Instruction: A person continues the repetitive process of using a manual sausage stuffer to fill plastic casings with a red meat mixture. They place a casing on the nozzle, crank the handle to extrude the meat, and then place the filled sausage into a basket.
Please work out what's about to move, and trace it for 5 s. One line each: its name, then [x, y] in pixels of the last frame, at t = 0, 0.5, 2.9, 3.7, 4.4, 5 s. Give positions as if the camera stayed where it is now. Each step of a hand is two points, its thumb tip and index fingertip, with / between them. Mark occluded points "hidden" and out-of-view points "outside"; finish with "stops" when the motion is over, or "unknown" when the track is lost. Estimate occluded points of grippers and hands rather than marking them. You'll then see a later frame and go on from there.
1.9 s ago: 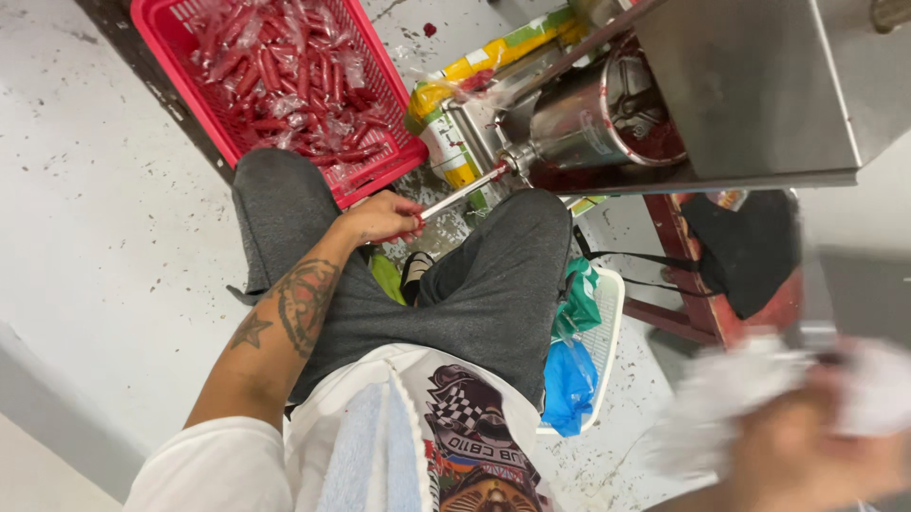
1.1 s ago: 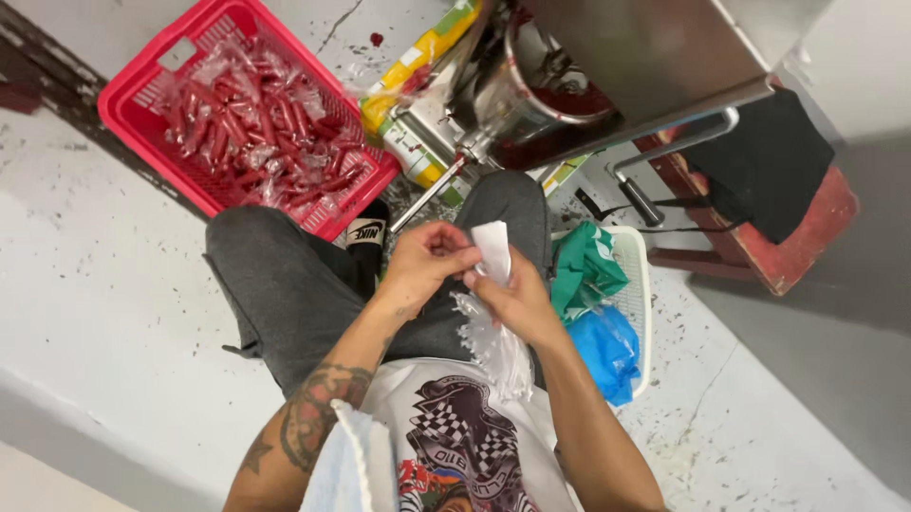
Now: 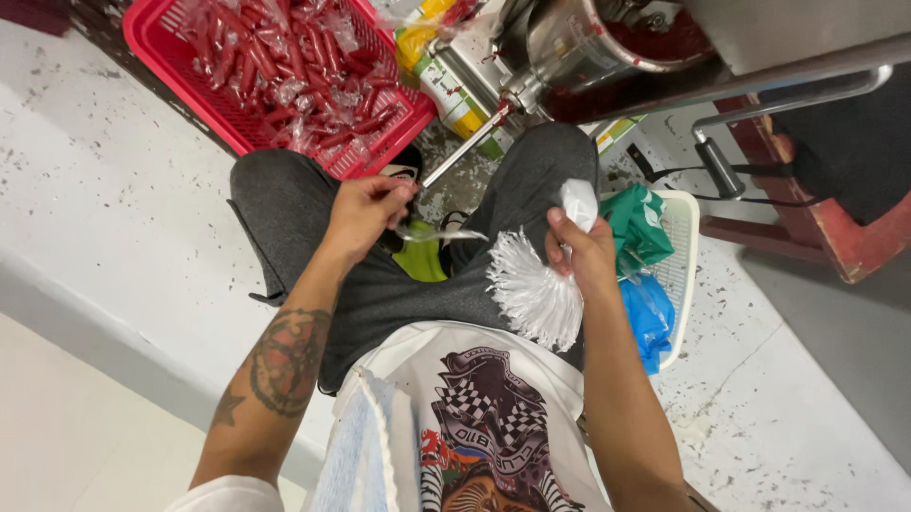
bundle of white plastic casings: [547, 273] [550, 273] [781, 347] [523, 293] [538, 273] [548, 270]
metal crank handle with black grip: [776, 105] [776, 105] [861, 191] [772, 119] stops
clear plastic sausage casing: [434, 232] [405, 181] [419, 192] hidden hidden hidden
clear plastic sausage casing: hidden hidden hidden [501, 236] [465, 224] [421, 188]
left hand: [409, 190]/[412, 185] [406, 188]/[402, 177] [438, 185]/[448, 186] [504, 221]/[491, 201] [455, 199]/[428, 192] [422, 191]/[422, 185]
right hand: [553, 207]/[560, 228] [558, 206]/[568, 235] [790, 306]/[790, 288] [498, 243]/[507, 237] [548, 209]/[551, 229] [559, 206]/[565, 225]

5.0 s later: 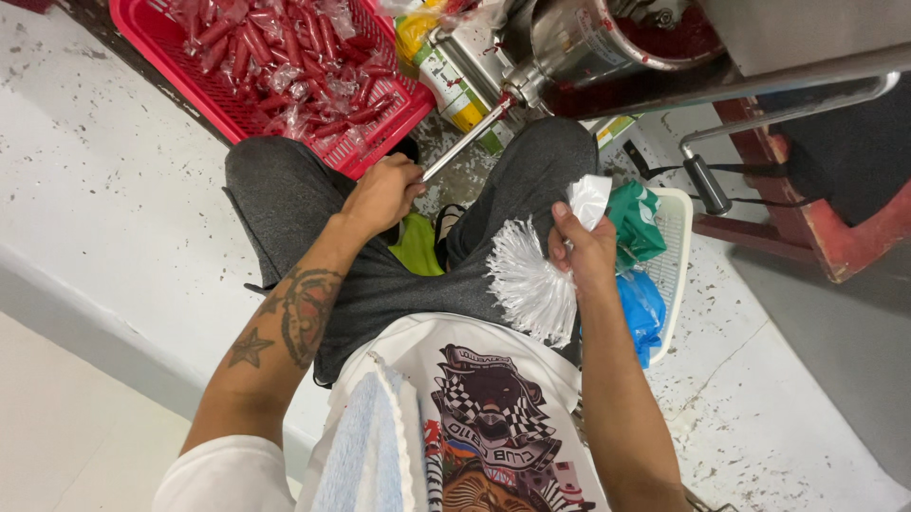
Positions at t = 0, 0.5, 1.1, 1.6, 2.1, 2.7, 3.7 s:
bundle of white plastic casings: [545, 266] [637, 271] [794, 158] [690, 205] [732, 252] [508, 269] [500, 276]
metal crank handle with black grip: [776, 114] [774, 148] [891, 95] [792, 104] [872, 105] outside outside
clear plastic sausage casing: [419, 182] [465, 133] [439, 166] [409, 185] [414, 192] hidden hidden
clear plastic sausage casing: hidden hidden hidden hidden hidden [491, 218] [460, 211]
left hand: [419, 185]/[420, 179] [482, 129]/[474, 132] [460, 147]/[465, 158] [435, 168]/[437, 177] [433, 185]/[441, 187] [498, 204]/[483, 190] [447, 166]/[440, 173]
right hand: [558, 202]/[563, 221] [670, 230]/[675, 229] [881, 120]/[889, 119] [739, 154]/[726, 162] [755, 168]/[742, 191] [477, 225]/[491, 215] [471, 241]/[485, 232]

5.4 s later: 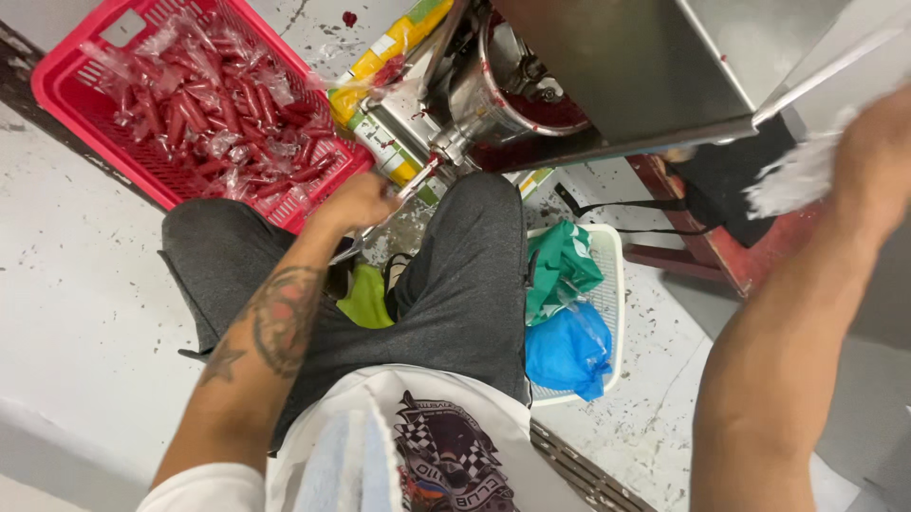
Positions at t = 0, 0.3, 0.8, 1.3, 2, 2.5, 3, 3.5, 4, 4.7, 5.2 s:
bundle of white plastic casings: hidden [576, 297] [598, 364] [597, 253] [488, 324] [459, 319] [485, 296] [488, 295] [599, 251] [591, 323] [750, 317]
metal crank handle with black grip: hidden [657, 182] [647, 221] [664, 160] [731, 133] [731, 133] [731, 133] [731, 133] [731, 133] [671, 200] hidden
clear plastic sausage casing: [376, 223] [365, 228] [355, 239] [360, 242] hidden hidden hidden hidden hidden hidden hidden
clear plastic sausage casing: hidden hidden hidden hidden hidden [436, 247] [335, 221] [340, 229] [410, 182] [375, 220] [354, 234]
left hand: [407, 191]/[392, 197] [388, 205]/[390, 211] [377, 214]/[383, 223] [383, 226]/[390, 224] [249, 127]/[204, 102] [418, 210]/[417, 201] [335, 224]/[336, 215] [344, 232]/[341, 221] [416, 176]/[408, 197] [392, 207]/[394, 212] [378, 213]/[382, 222]

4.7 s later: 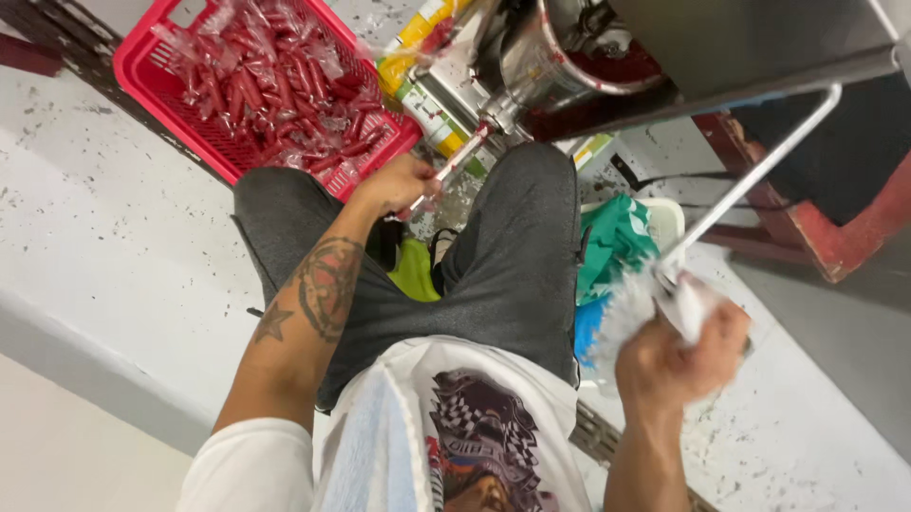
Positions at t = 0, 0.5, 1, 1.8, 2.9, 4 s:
bundle of white plastic casings: [648, 310] [830, 313] [714, 310] [506, 305] [508, 298] [532, 273]
metal crank handle with black grip: [752, 178] hidden hidden [746, 110] stops
clear plastic sausage casing: [423, 199] [402, 213] [395, 226] hidden hidden hidden
clear plastic sausage casing: hidden hidden hidden hidden [496, 241] [397, 197]
left hand: [440, 186]/[442, 191] [426, 192]/[430, 201] [419, 199]/[424, 212] [484, 231]/[475, 211] [494, 228]/[492, 221] [388, 207]/[390, 197]
right hand: [675, 280]/[689, 282] [896, 352]/[884, 360] unknown

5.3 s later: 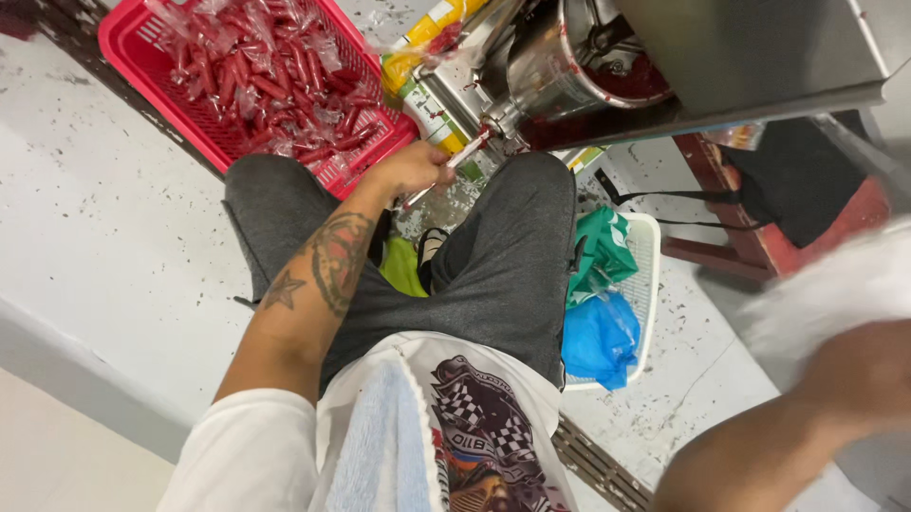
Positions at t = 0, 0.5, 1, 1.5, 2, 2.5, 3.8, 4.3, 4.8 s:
bundle of white plastic casings: [840, 292] [732, 303] [631, 314] [536, 325] [504, 310] [492, 302] [509, 290] [594, 274] [884, 161]
clear plastic sausage casing: [424, 189] [398, 218] [392, 226] hidden hidden hidden hidden hidden hidden
clear plastic sausage casing: hidden hidden hidden hidden [487, 221] [490, 250] [395, 208] [439, 167] [423, 187]
left hand: [453, 174]/[448, 176] [427, 194]/[424, 199] [415, 210]/[422, 206] [346, 161]/[314, 120] [502, 238]/[487, 203] [477, 209]/[480, 207] [401, 214]/[402, 206] [466, 139]/[455, 152] [448, 175]/[444, 185]

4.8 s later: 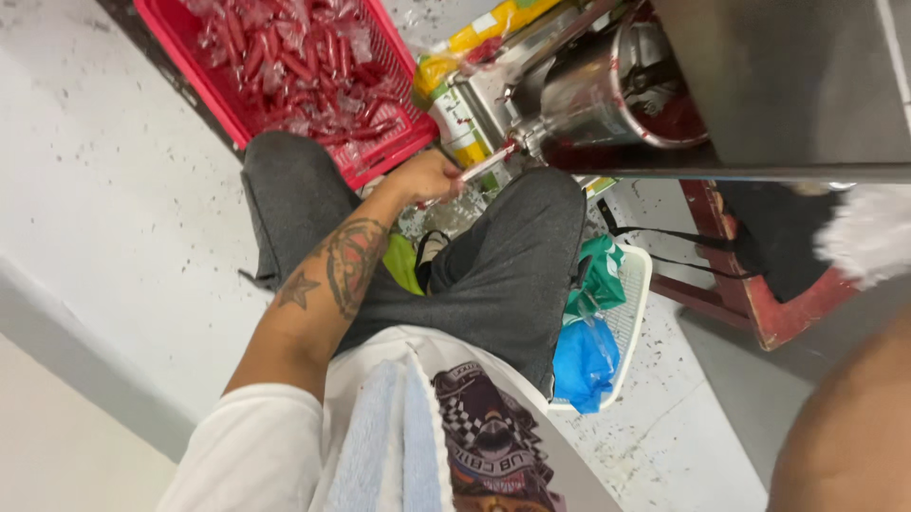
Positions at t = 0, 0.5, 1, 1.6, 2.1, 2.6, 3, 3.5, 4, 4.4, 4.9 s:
bundle of white plastic casings: [868, 235] [741, 230] outside [537, 351] [510, 329] [507, 305] [522, 300] [525, 302] [523, 311] [523, 312] [611, 318]
metal crank handle with black grip: hidden [834, 180] [902, 160] [721, 216] [721, 216] [721, 216] [721, 216] [721, 216] [721, 216] [721, 216] [732, 231]
clear plastic sausage casing: [438, 192] [412, 215] [408, 219] hidden hidden hidden hidden hidden hidden hidden hidden
clear plastic sausage casing: hidden hidden hidden hidden hidden [509, 263] [394, 201] [403, 208] [395, 200] [407, 210] [442, 193]
left hand: [465, 184]/[459, 193] [434, 199]/[435, 207] [437, 206]/[438, 204] [370, 142]/[349, 110] [511, 262]/[503, 232] [500, 230]/[507, 226] [391, 220]/[383, 200] [404, 216]/[404, 209] [389, 211]/[392, 199] [412, 214]/[415, 206] [469, 178]/[452, 174]
right hand: outside/[909, 302] [814, 178]/[822, 183] outside [564, 291]/[558, 289] [505, 276]/[513, 279] [532, 244]/[522, 253] [553, 240]/[541, 274] [555, 241]/[544, 275] [550, 254]/[539, 287] [550, 253]/[538, 281] [629, 290]/[646, 279]

